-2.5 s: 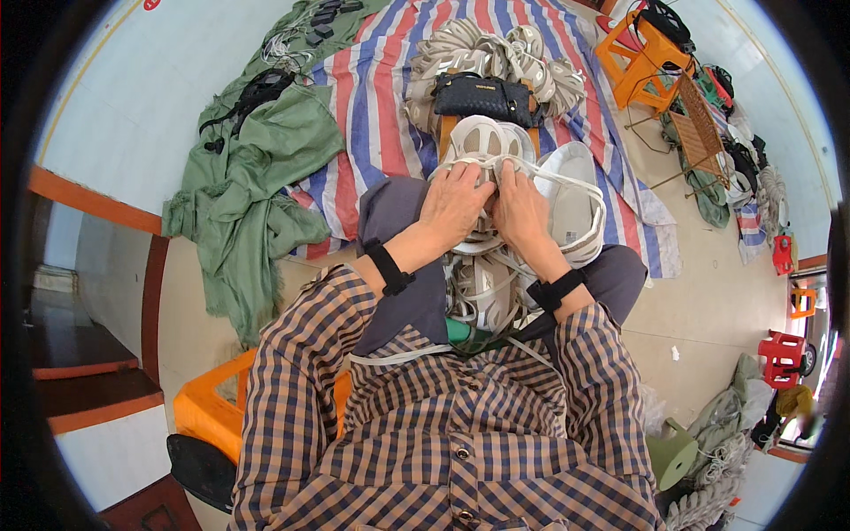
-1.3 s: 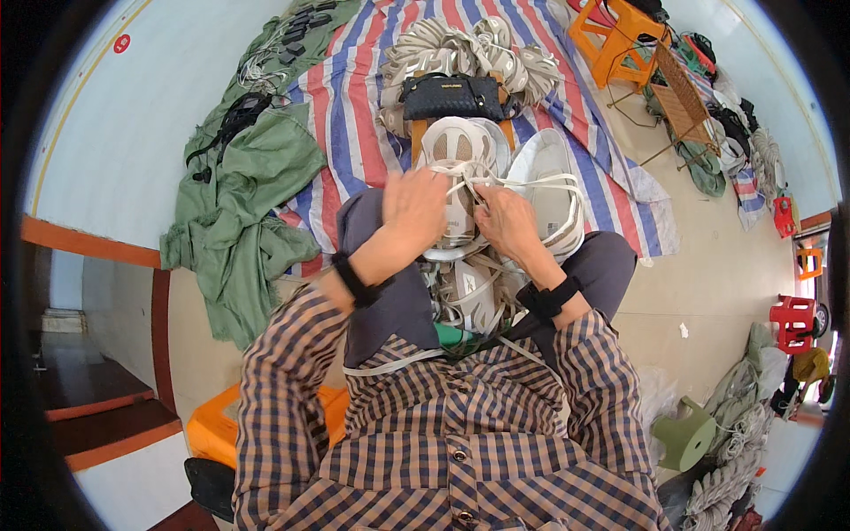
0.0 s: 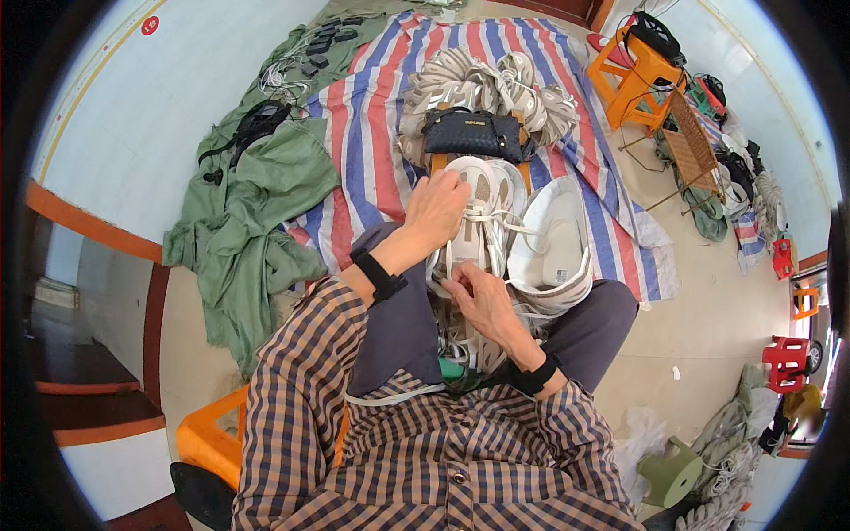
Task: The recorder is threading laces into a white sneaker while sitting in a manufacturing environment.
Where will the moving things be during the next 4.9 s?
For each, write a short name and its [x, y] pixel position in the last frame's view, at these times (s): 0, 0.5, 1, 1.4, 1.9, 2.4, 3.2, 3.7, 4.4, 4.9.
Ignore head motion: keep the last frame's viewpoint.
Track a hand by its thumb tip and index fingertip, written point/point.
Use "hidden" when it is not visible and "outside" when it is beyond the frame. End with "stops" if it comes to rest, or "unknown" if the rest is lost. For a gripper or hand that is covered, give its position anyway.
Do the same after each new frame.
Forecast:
flat white shoelace: [478, 216] [472, 215] [467, 219] [470, 214] [468, 216] [468, 216] [466, 211] [471, 219] [448, 226] [456, 220]
left hand: [462, 204]/[460, 199] [450, 210]/[444, 212] [449, 228]/[440, 218] [449, 229]/[439, 217] [452, 230]/[442, 217] [450, 225]/[444, 207] [466, 293]/[466, 280] [479, 310]/[479, 330] [134, 274]/[143, 297] [167, 270]/[176, 273]
right hand: [449, 284]/[459, 284] [593, 349]/[582, 360] [744, 424]/[727, 439] [545, 353]/[538, 335] [491, 244]/[496, 241] [448, 320]/[463, 324] [480, 220]/[486, 219] [522, 233]/[524, 225] [484, 231]/[489, 234] [481, 233]/[479, 225]

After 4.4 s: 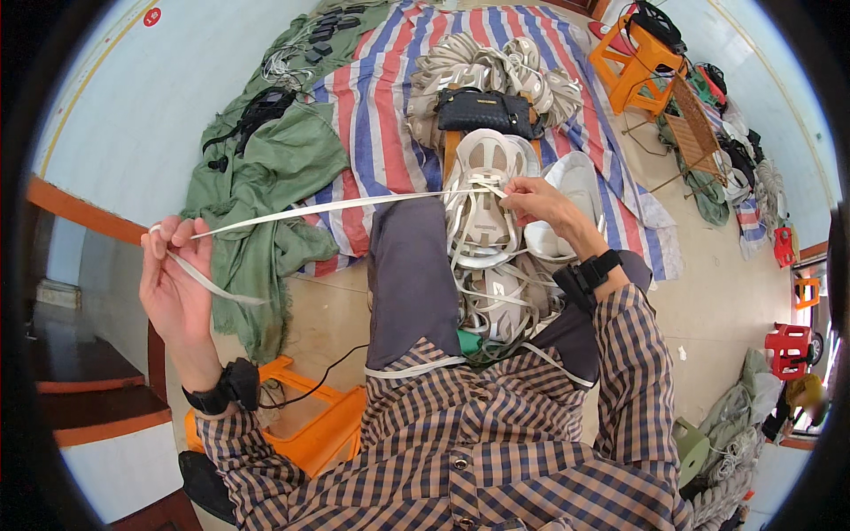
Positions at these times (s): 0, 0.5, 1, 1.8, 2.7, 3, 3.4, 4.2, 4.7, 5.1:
flat white shoelace: [477, 187] [479, 187] [484, 187] [493, 188] [478, 187] [466, 186] [451, 179] [486, 187] stops
left hand: [148, 237]/[157, 261] [179, 244]/[189, 246] [454, 212]/[450, 181] [477, 208]/[480, 187] [346, 274]/[349, 275] [355, 310]/[357, 319] [431, 261]/[430, 264] [425, 230]/[434, 230] [440, 225]/[450, 226] [443, 225]/[453, 227]
right hand: [504, 201]/[508, 204] [501, 203]/[499, 196] [469, 256]/[460, 261] [518, 276]/[515, 296] [674, 293]/[671, 276] [670, 334]/[673, 322] [663, 368]/[667, 362] [527, 196]/[525, 199] [513, 202]/[515, 202] [511, 194]/[513, 191]

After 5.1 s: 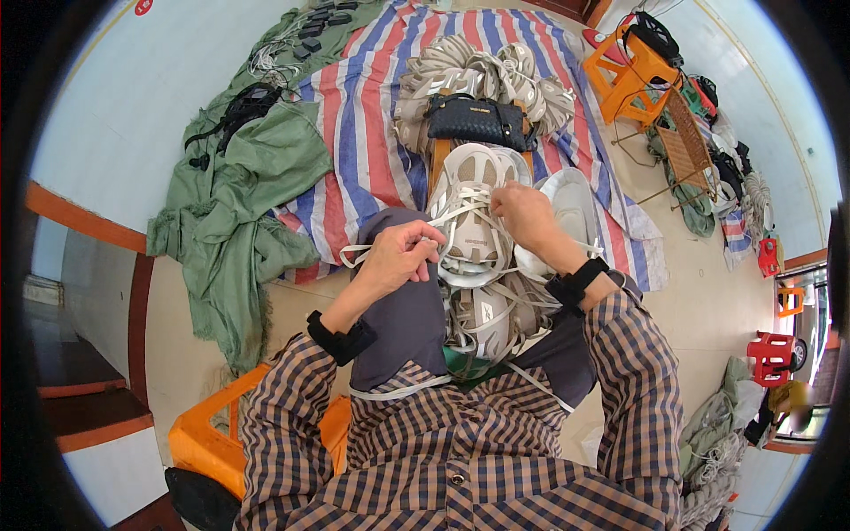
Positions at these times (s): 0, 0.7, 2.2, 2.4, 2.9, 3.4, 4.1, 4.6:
left hand: [431, 242]/[441, 244] [428, 233]/[434, 208] [446, 219]/[441, 219] [445, 203]/[445, 203] [441, 200]/[442, 199] [451, 192]/[447, 192] [453, 208]/[451, 200] [454, 219]/[451, 198]
right hand: [501, 209]/[504, 205] [436, 264]/[421, 255] [485, 237]/[480, 230] [478, 236]/[484, 237] [514, 209]/[514, 205] [480, 204]/[484, 200] [486, 237]/[479, 227] [525, 222]/[525, 212]

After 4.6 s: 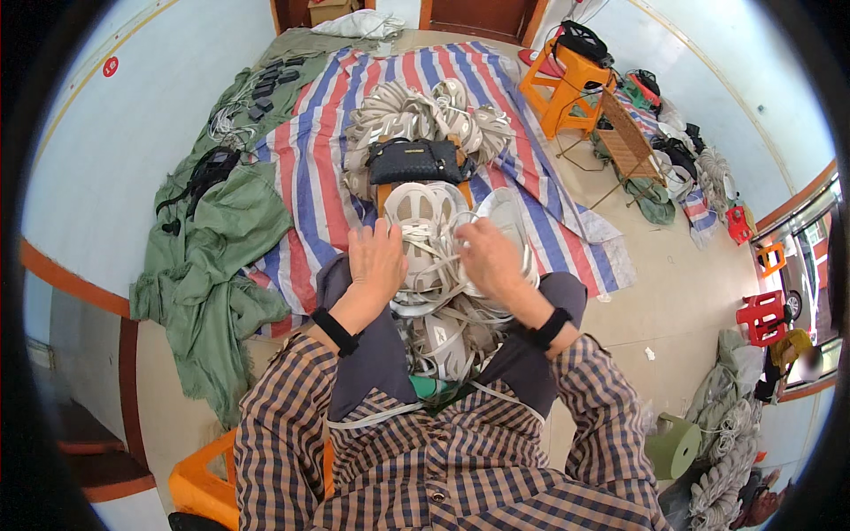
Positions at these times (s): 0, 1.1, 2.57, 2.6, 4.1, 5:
white and beige sneaker: [421, 246] [412, 247] [418, 247] [416, 247] [404, 250] [412, 248]
flat white shoelace: [421, 236] [412, 236] [415, 242] [413, 243] [399, 242] [411, 241]
left hand: [400, 257]/[393, 238] [388, 263]/[396, 247] [421, 374]/[413, 368] [424, 381]/[415, 375] [418, 377]/[410, 376] [387, 377]/[385, 380]
right hand: [463, 248]/[461, 239] [440, 268]/[430, 240] [449, 268]/[451, 247] [450, 261]/[453, 240] [513, 262]/[511, 271] [454, 242]/[459, 237]

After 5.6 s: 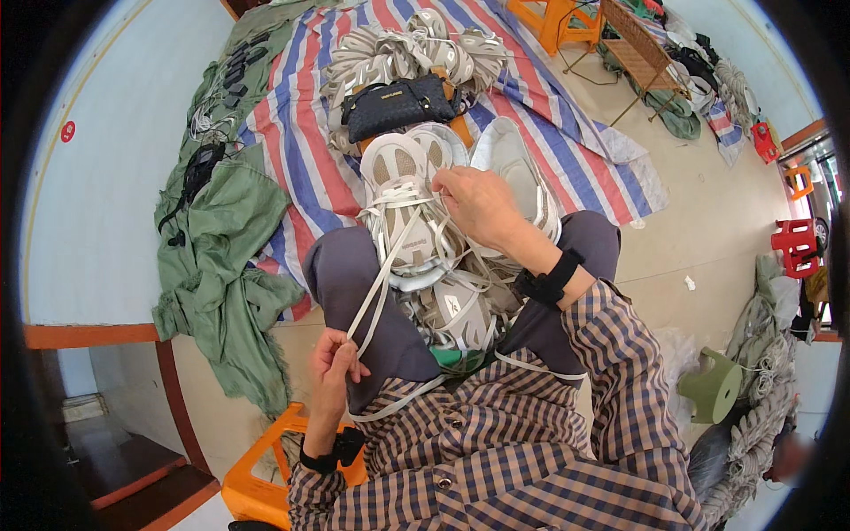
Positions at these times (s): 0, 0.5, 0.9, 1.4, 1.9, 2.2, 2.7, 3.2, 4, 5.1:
flat white shoelace: [402, 200] [393, 203] [379, 225] [393, 222] [410, 218] [406, 197] [403, 200] [404, 195] [400, 213] [405, 202]
left hand: [349, 341]/[352, 347] [364, 461]/[365, 463] outside outside unknown
right hand: [447, 198]/[446, 192] [450, 194]/[443, 174] [455, 204]/[442, 183] [428, 184]/[427, 182] [438, 201]/[434, 196] [431, 244]/[423, 239] [399, 298]/[389, 295] [405, 301]/[400, 307] [781, 338]/[778, 347] [437, 225]/[434, 206]

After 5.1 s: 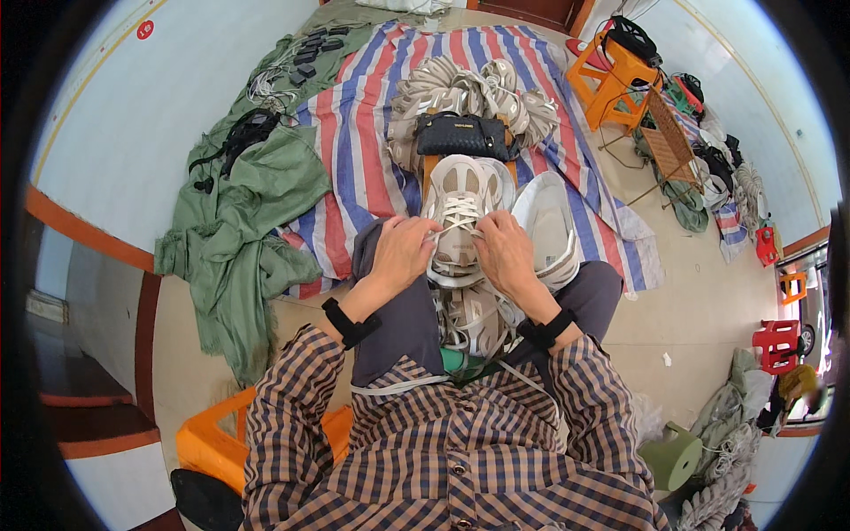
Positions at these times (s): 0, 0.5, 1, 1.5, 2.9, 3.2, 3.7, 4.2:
white and beige sneaker: [458, 219] [458, 221] [458, 221] [458, 221] [458, 221] [458, 221] [458, 212] [446, 193]
flat white shoelace: [460, 214] [459, 214] [450, 209] [448, 209] [460, 208] [456, 210] [458, 209] [445, 193]
left hand: [435, 245]/[438, 228] [329, 259]/[331, 253] [325, 315]/[332, 318] [359, 319]/[361, 314] [333, 325]/[338, 327] [415, 265]/[423, 254] [467, 244]/[467, 229] [437, 230]/[430, 210]
right hand: [479, 241]/[481, 225] [614, 272]/[600, 266] [618, 297]/[625, 277] [613, 286]/[611, 280] [634, 210]/[632, 201] [488, 220]/[489, 215] [481, 212]/[481, 211] [451, 211]/[455, 212]

